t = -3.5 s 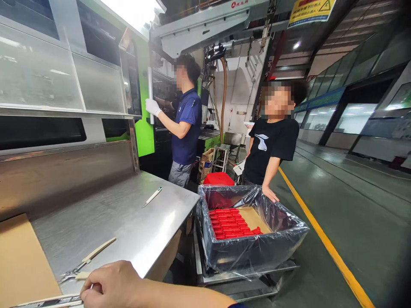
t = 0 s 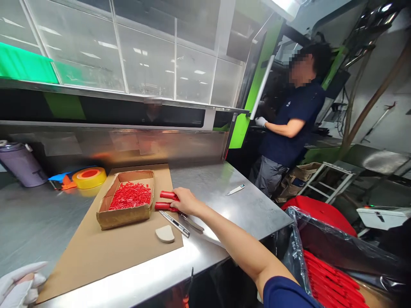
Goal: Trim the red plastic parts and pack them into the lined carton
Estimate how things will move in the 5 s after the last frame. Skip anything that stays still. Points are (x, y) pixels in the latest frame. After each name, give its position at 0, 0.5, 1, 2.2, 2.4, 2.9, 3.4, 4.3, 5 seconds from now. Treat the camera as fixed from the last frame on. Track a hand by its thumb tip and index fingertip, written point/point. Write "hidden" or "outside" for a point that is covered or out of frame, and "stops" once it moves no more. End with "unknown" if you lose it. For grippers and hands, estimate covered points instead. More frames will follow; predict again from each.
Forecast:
red plastic tube part: (171, 196) outside outside outside outside outside outside outside (117, 305)
beige-handled cutting pliers: (187, 220) (187, 220) (187, 220) outside outside outside outside outside outside
right hand: (169, 205)/(173, 200) outside/(131, 295) outside outside/(168, 296) outside outside outside outside outside

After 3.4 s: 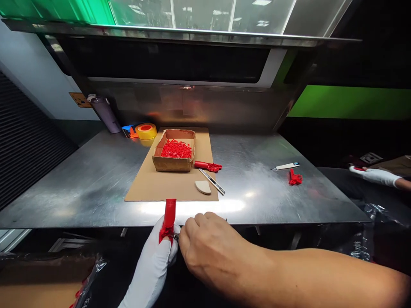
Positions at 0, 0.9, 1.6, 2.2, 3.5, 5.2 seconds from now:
red plastic tube part: (168, 222) (169, 219) (169, 216) (167, 211) (171, 195) (148, 180)
red plastic tube part: (207, 167) (207, 167) (207, 167) (207, 167) (207, 167) (191, 175)
beige-handled cutting pliers: (177, 239) (177, 234) (180, 233) (185, 225) (193, 208) (208, 179)
left hand: (180, 230)/(179, 225) (177, 231)/(179, 228) (177, 229)/(179, 219) (169, 215)/(171, 226) (169, 192)/(179, 198) (180, 190)/(183, 183)
right hand: (195, 249)/(194, 253) (192, 241)/(191, 245) (192, 239)/(194, 237) (193, 237)/(198, 231) (200, 218)/(197, 206) (204, 188)/(206, 178)

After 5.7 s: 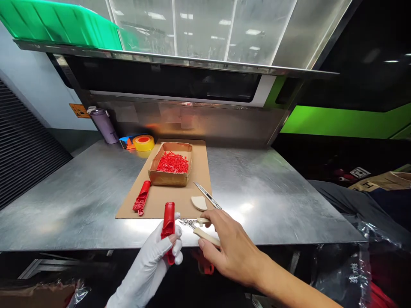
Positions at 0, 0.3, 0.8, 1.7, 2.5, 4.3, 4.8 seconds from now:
red plastic tube part: (168, 231) (169, 231) (169, 230) (171, 230) (171, 231) (157, 137) (153, 224)
beige-handled cutting pliers: (200, 228) (201, 238) (190, 248) (182, 246) (182, 247) (228, 199) (228, 190)
right hand: (206, 240)/(201, 224) (204, 254)/(202, 235) (195, 260)/(198, 245) (196, 256)/(194, 260) (196, 257)/(194, 257) (227, 203)/(226, 195) (218, 193)/(216, 186)

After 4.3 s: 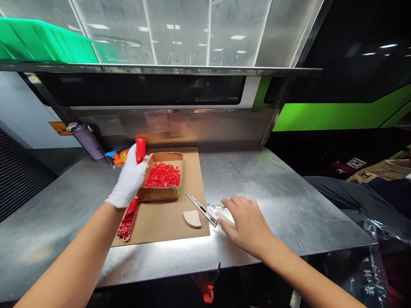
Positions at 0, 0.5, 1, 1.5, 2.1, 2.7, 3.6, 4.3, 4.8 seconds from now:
red plastic tube part: (141, 151) (135, 256) (134, 296) outside outside outside outside outside outside
beige-handled cutting pliers: (222, 214) (222, 202) (222, 207) stops
silver utility knife: (202, 210) (202, 210) (198, 202) (166, 293) (170, 306) outside outside outside (167, 307)
left hand: (150, 163)/(147, 145) (125, 242)/(146, 240) (131, 279)/(151, 279) outside/(182, 298) outside outside outside outside outside
right hand: (222, 217)/(221, 208) (213, 205)/(210, 197) (205, 205)/(204, 208) outside (183, 297)/outside outside outside outside (174, 301)/outside

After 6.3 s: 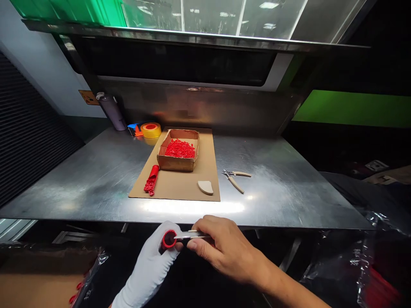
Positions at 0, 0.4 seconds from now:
right hand: (191, 241)/(200, 247) (184, 252)/(178, 243)

